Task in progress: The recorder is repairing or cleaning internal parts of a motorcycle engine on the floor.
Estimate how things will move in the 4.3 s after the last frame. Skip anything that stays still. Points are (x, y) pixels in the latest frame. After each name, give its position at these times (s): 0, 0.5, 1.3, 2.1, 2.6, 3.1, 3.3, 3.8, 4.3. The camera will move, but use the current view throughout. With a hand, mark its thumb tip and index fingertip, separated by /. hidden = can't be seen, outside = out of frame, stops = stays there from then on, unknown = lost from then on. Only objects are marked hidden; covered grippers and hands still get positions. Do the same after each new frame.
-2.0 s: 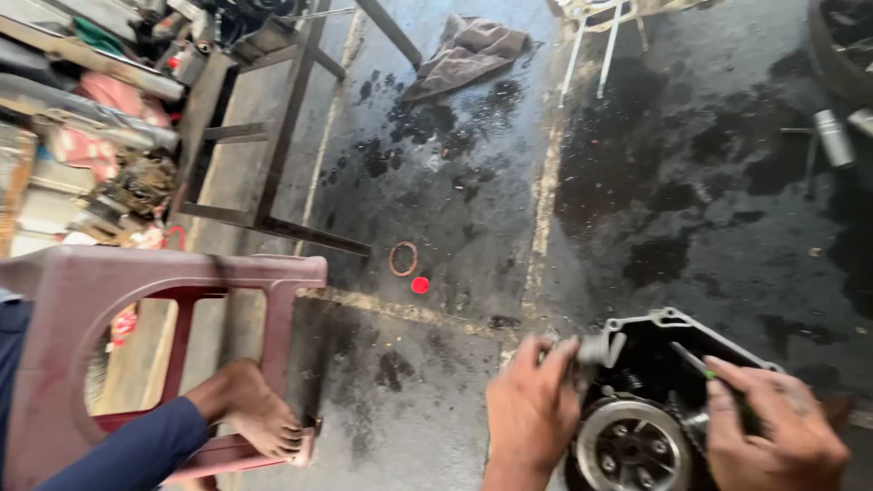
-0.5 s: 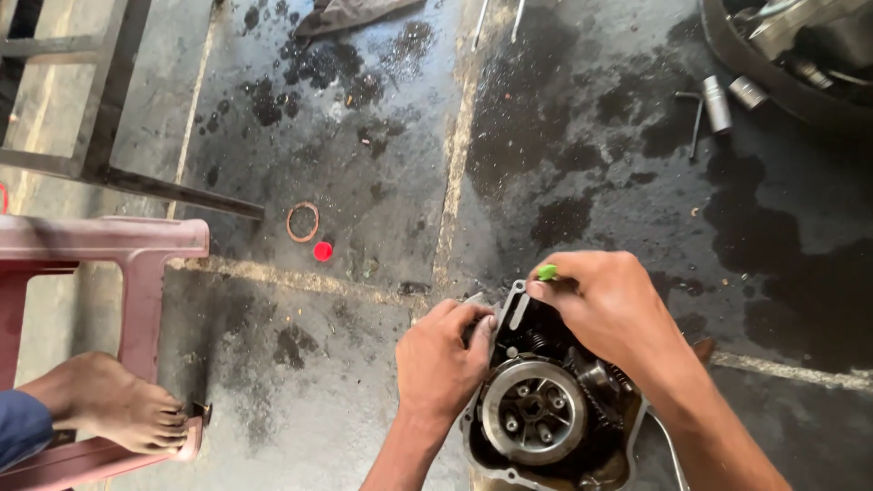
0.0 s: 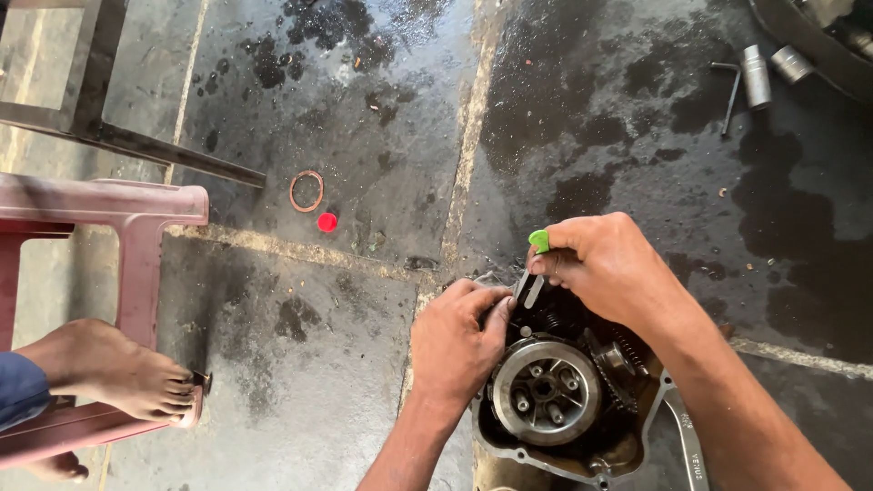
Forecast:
green-handled knife: (535, 251) (531, 265) (642, 245) (674, 258) (408, 480) outside (511, 428) (570, 236) (536, 243)
small grey cleaning rag: (484, 297) (482, 292) (460, 310) (467, 337) (420, 399) (390, 439) (403, 441) (451, 403) (462, 396)
left hand: (508, 301)/(508, 293) (510, 302)/(510, 294) (532, 299)/(530, 312) (444, 295)/(435, 324) unknown
right hand: (532, 266)/(537, 254) (523, 282)/(526, 272) (628, 243)/(618, 240) (669, 249)/(652, 249) (406, 489)/(395, 471) outside/(412, 483) (508, 433)/(493, 408) (552, 256)/(548, 249) (531, 266)/(527, 254)

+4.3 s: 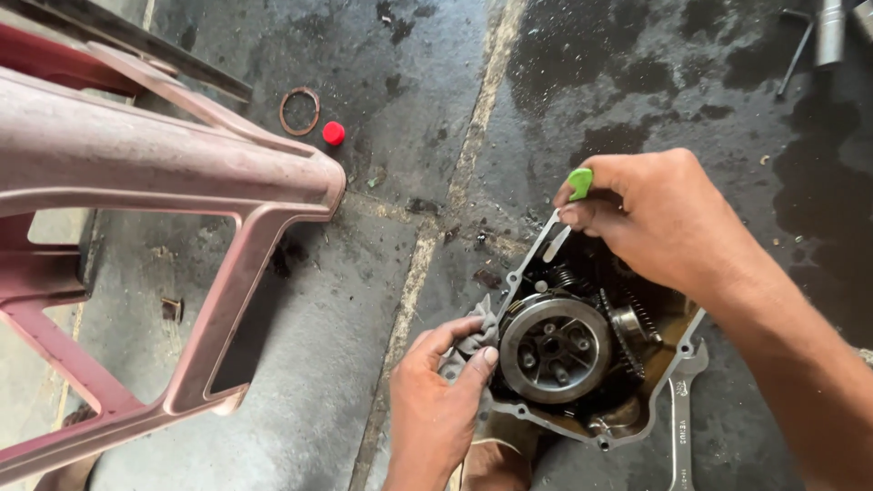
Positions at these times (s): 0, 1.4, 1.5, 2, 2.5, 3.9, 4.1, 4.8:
green-handled knife: (576, 187) (524, 213) (530, 214) (531, 225) (531, 231) (638, 111) (662, 99) (734, 141)
small grey cleaning rag: (473, 341) (471, 341) (468, 341) (466, 343) (466, 339) (435, 356) (436, 356) (414, 345)
left hand: (488, 354)/(479, 319) (490, 353)/(482, 323) (489, 354)/(481, 323) (487, 356)/(479, 323) (487, 354)/(481, 322) (434, 345)/(432, 324) (428, 340)/(423, 328) (372, 361)/(383, 317)
right hand: (567, 212)/(563, 199) (566, 218)/(543, 199) (570, 222)/(540, 201) (557, 228)/(540, 212) (538, 235)/(539, 221) (667, 116)/(633, 98) (669, 95)/(654, 85) (740, 138)/(744, 120)

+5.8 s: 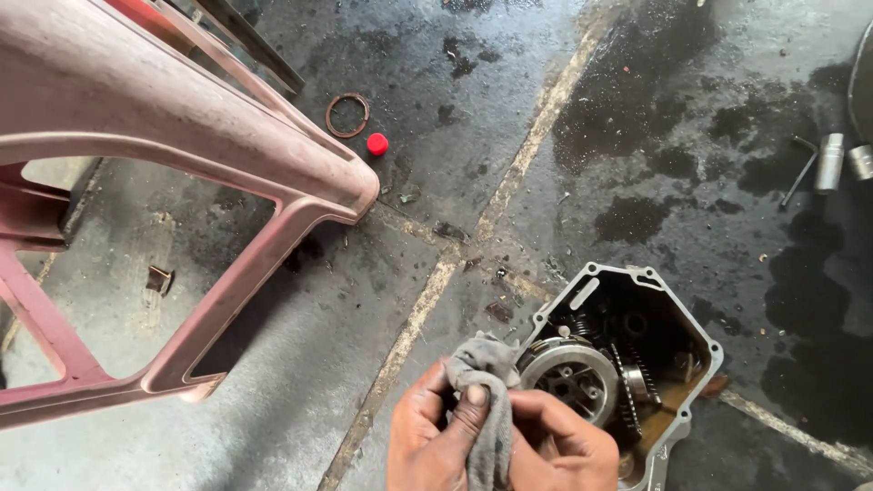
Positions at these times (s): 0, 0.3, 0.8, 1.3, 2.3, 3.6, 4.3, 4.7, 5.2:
green-handled knife: (500, 407) (502, 436) (479, 438) (749, 381) (710, 417) (699, 409) (698, 420) (700, 427) (688, 424)
small grey cleaning rag: (483, 389) (364, 286) (462, 400) (435, 408) (467, 414) (506, 376) (511, 377) (512, 379) (504, 381)
left hand: (490, 388)/(495, 363) (340, 297)/(362, 280) (465, 405)/(468, 384) (411, 354)/(412, 349) (449, 352)/(461, 360) (536, 374)/(517, 365) (538, 374)/(519, 355) (542, 377)/(520, 363) (540, 372)/(514, 363)
right hand: (493, 417)/(494, 396) (503, 434)/(506, 433) (487, 441)/(484, 422) (758, 385)/(753, 376) (707, 421)/(704, 407) (703, 421)/(694, 405) (693, 425)/(689, 411) (702, 424)/(701, 412) (694, 428)/(690, 413)

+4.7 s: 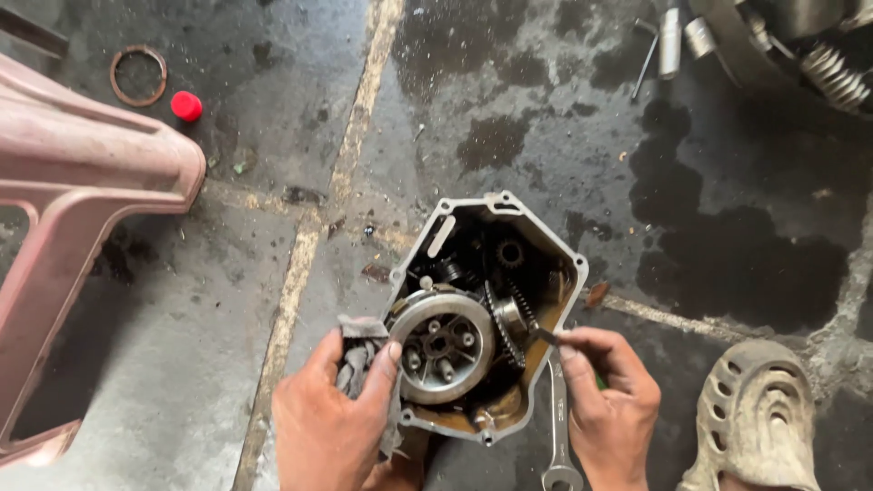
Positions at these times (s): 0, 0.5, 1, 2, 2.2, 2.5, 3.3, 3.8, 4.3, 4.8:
green-handled knife: (570, 348) (561, 346) (589, 366) (585, 364) (593, 356) (593, 356) (578, 341) (562, 373) (562, 386) (561, 402)
small grey cleaning rag: (360, 359) (353, 362) (362, 410) (478, 356) (463, 356) (451, 366) (413, 387) (388, 386) (371, 473) (351, 310)
left hand: (393, 347)/(370, 336) (391, 342)/(367, 336) (341, 350)/(355, 330) (519, 354)/(495, 340) (507, 355)/(486, 338) (495, 361)/(472, 334) (450, 389)/(434, 372) (428, 383)/(415, 387) (293, 424)/(319, 399) (401, 329)/(360, 288)
right hand: (572, 344)/(570, 332) (567, 348)/(562, 334) (601, 354)/(595, 337) (581, 355)/(570, 355) (593, 348)/(573, 358) (579, 351)/(576, 361) (572, 337)/(585, 328) (552, 388)/(566, 385) (441, 451)/(437, 431) (559, 411)/(555, 401)

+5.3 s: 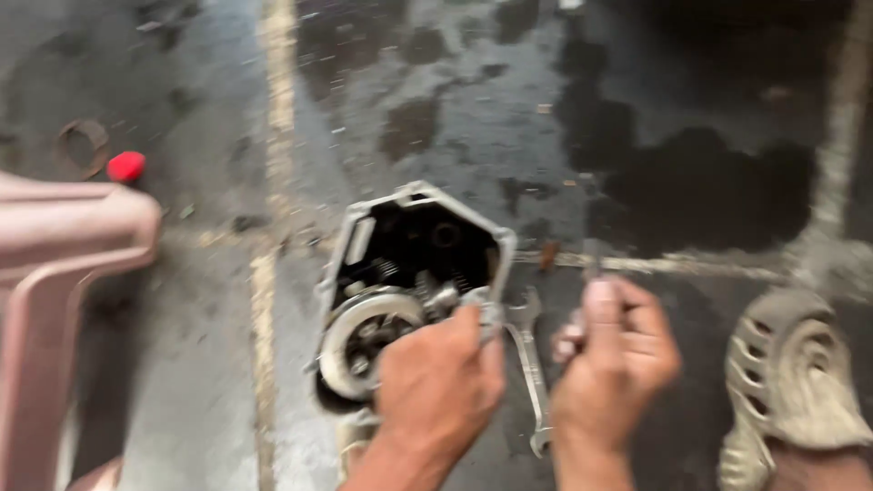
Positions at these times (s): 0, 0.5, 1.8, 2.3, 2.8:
green-handled knife: (595, 276) (569, 298) (508, 306) (604, 362) hidden
small grey cleaning rag: (480, 314) (487, 364) hidden hidden hidden
left hand: (494, 335)/(473, 331) (500, 390)/(477, 364) unknown
right hand: (606, 287)/(598, 285) (582, 304)/(569, 300) (518, 301)/(516, 296) (584, 369)/(583, 361) unknown

